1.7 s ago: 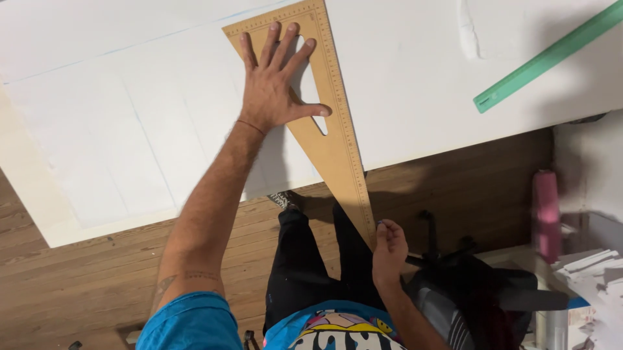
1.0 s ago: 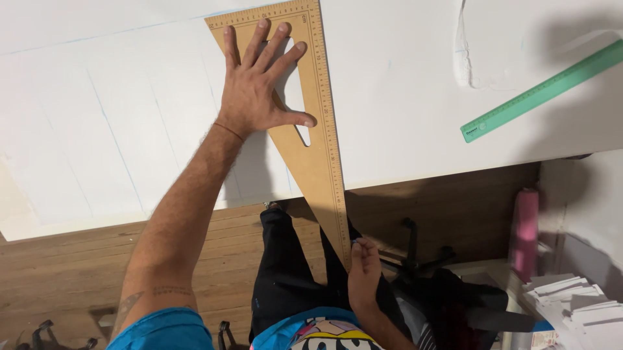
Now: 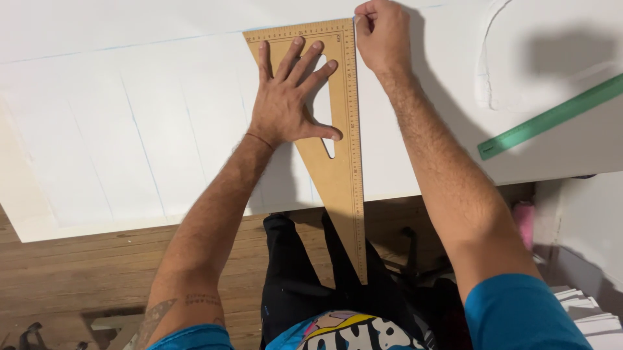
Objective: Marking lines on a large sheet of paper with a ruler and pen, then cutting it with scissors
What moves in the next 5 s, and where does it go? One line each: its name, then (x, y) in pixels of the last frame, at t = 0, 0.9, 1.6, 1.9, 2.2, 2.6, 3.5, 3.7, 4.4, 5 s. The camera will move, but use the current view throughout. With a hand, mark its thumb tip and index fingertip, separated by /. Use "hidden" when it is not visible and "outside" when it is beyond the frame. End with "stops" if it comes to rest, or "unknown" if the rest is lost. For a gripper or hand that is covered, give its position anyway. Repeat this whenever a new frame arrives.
tan wooden set square: (332, 163) (332, 163) (289, 160) (281, 154) (284, 158) (321, 188) (328, 176) (348, 175) (336, 210) (340, 207)
green straight ruler: (555, 116) (555, 116) (555, 116) (595, 85) outside outside outside outside hidden hidden
long white strip: (486, 92) (486, 92) (486, 92) (486, 88) (549, 7) outside outside outside hidden hidden
left hand: (342, 141)/(335, 63) (346, 142)/(340, 62) (321, 182)/(276, 169) (341, 225)/(332, 234) (339, 229)/(346, 237) (378, 257)/(392, 281) (374, 244)/(384, 259) (385, 245)/(389, 256) (348, 192)/(338, 133) (353, 189)/(346, 134)
right hand: (364, 17)/(356, 15) (383, 254)/(382, 252) (530, 164)/(535, 158) (510, 116)/(510, 114) (566, 28)/outside outside outside (555, 140)/(549, 133) (433, 192)/(428, 187) (436, 181)/(432, 177)

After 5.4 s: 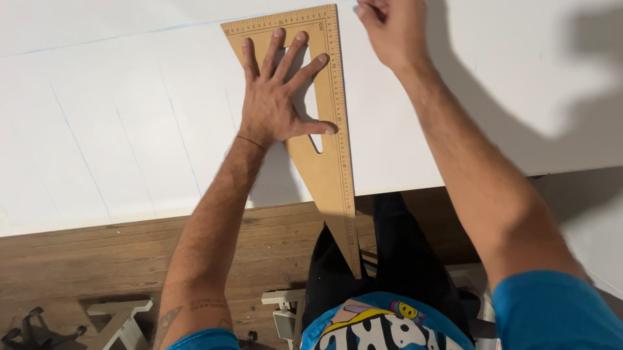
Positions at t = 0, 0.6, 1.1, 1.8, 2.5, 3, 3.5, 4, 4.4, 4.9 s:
tan wooden set square: (319, 157) (323, 159) (317, 154) (324, 162) (319, 162) (320, 167) (324, 167) (328, 165) (329, 165) (323, 160)
small blue chalk: (356, 8) hidden hidden (456, 157) (395, 168) (365, 51) (362, 26) (352, 8) hidden hidden
left hand: (338, 133)/(326, 55) (342, 134)/(331, 54) (335, 131)/(324, 51) (340, 136)/(333, 58) (340, 136)/(325, 59) (341, 141)/(328, 65) (348, 141)/(334, 60) (352, 141)/(338, 60) (353, 140)/(339, 59) (340, 135)/(332, 52)
right hand: (364, 7)/(376, 19) (356, 23)/(360, 37) (359, 206)/(357, 208) (459, 160)/(461, 157) (399, 172)/(398, 169) (371, 51)/(366, 54) (369, 26)/(364, 23) (363, 4)/(364, 20) (360, 40)/(355, 44) (400, 258)/(397, 252)

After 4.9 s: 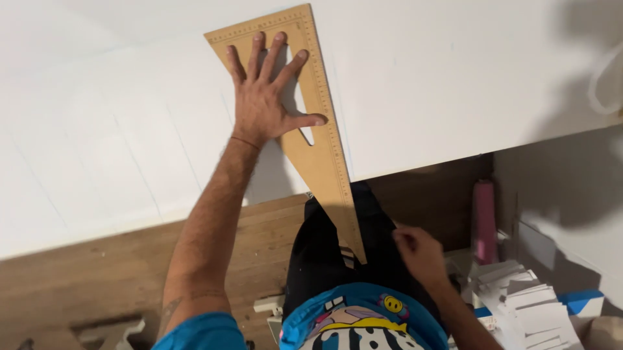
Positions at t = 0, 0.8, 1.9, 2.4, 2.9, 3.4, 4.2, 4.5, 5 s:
tan wooden set square: (312, 149) (316, 158) (321, 164) (327, 159) (305, 158) (317, 168) (314, 170) (317, 170) (323, 168)
small blue chalk: hidden (415, 192) hidden hidden (426, 250) (422, 212) (375, 71) (343, 47) hidden
left hand: (325, 123)/(307, 50) (334, 131)/(312, 61) (341, 139)/(319, 65) (345, 134)/(325, 58) (318, 132)/(299, 57) (330, 140)/(311, 69) (330, 145)/(308, 74) (333, 145)/(312, 75) (342, 143)/(321, 70)
right hand: (399, 238)/(396, 232) (420, 195)/(419, 190) (331, 14)/(336, 28) (355, 132)/(355, 138) (431, 255)/(428, 252) (427, 213)/(425, 209) (380, 71)/(375, 70) (347, 45)/(343, 44) (336, 23)/(343, 34)

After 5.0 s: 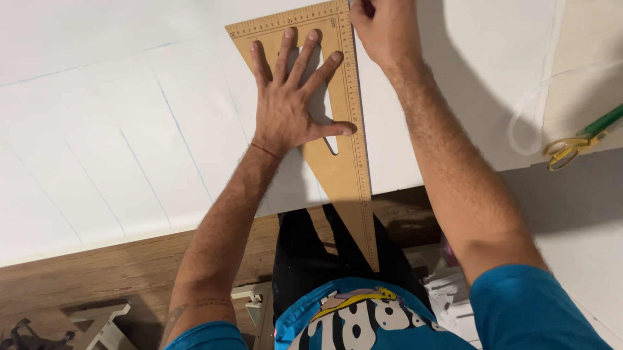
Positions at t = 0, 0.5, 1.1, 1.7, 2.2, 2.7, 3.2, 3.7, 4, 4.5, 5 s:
tan wooden set square: (335, 158) (339, 158) (343, 171) (317, 189) (342, 167) (345, 169) (355, 166) (355, 165) (355, 164) (342, 169) (406, 153)
small blue chalk: hidden hidden hidden hidden (456, 204) (393, 60) (379, 20) hidden hidden hidden (464, 199)
left hand: (357, 133)/(340, 52) (361, 136)/(345, 51) (363, 148)/(348, 68) (333, 166)/(311, 84) (361, 141)/(343, 63) (367, 140)/(350, 64) (378, 139)/(361, 61) (378, 139)/(359, 58) (375, 141)/(360, 59) (355, 143)/(331, 68) (428, 129)/(413, 48)
right hand: outside/(366, 12) (365, 8)/(376, 23) (368, 63)/(369, 72) (435, 300)/(436, 292) (462, 208)/(459, 201) (396, 61)/(394, 56) (387, 18)/(379, 17) (370, 8)/(369, 14) (379, 121)/(379, 123) (450, 241)/(450, 234) (472, 203)/(465, 198)

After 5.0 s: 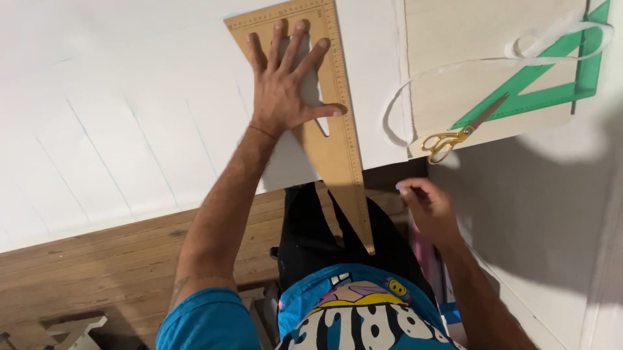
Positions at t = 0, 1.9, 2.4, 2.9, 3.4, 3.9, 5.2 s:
tan wooden set square: (326, 139) (330, 138) (326, 134) (324, 137) (330, 137) (252, 154) (325, 185)
left hand: (342, 114)/(325, 38) (347, 120)/(331, 44) (346, 117)/(328, 41) (345, 118)/(328, 42) (351, 116)/(332, 39) (253, 145)/(204, 99) (229, 221)/(226, 221)

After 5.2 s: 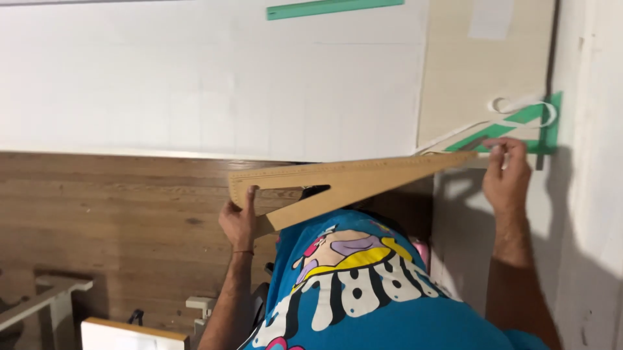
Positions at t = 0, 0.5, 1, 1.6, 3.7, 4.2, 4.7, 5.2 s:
tan wooden set square: (336, 183) (203, 200) (251, 162) (226, 64) outside hidden hidden hidden
gold-handled scissors: (465, 148) (465, 148) (465, 148) (445, 158) hidden outside outside outside
large white paper sheet: (214, 83) (214, 83) (214, 83) (214, 83) (214, 83) (214, 83) (195, 145) (148, 159)
left hand: (251, 190)/(246, 194) (175, 268)/(197, 280) (206, 227)/(218, 233) (155, 131)/(164, 143) (401, 286)/(381, 259) (128, 311)/(139, 305) (66, 203)/(77, 217) (66, 197)/(70, 201)
right hand: (498, 147)/(495, 143) (453, 98)/(450, 95) (458, 126)/(461, 120) (454, 158)/(459, 162) unknown

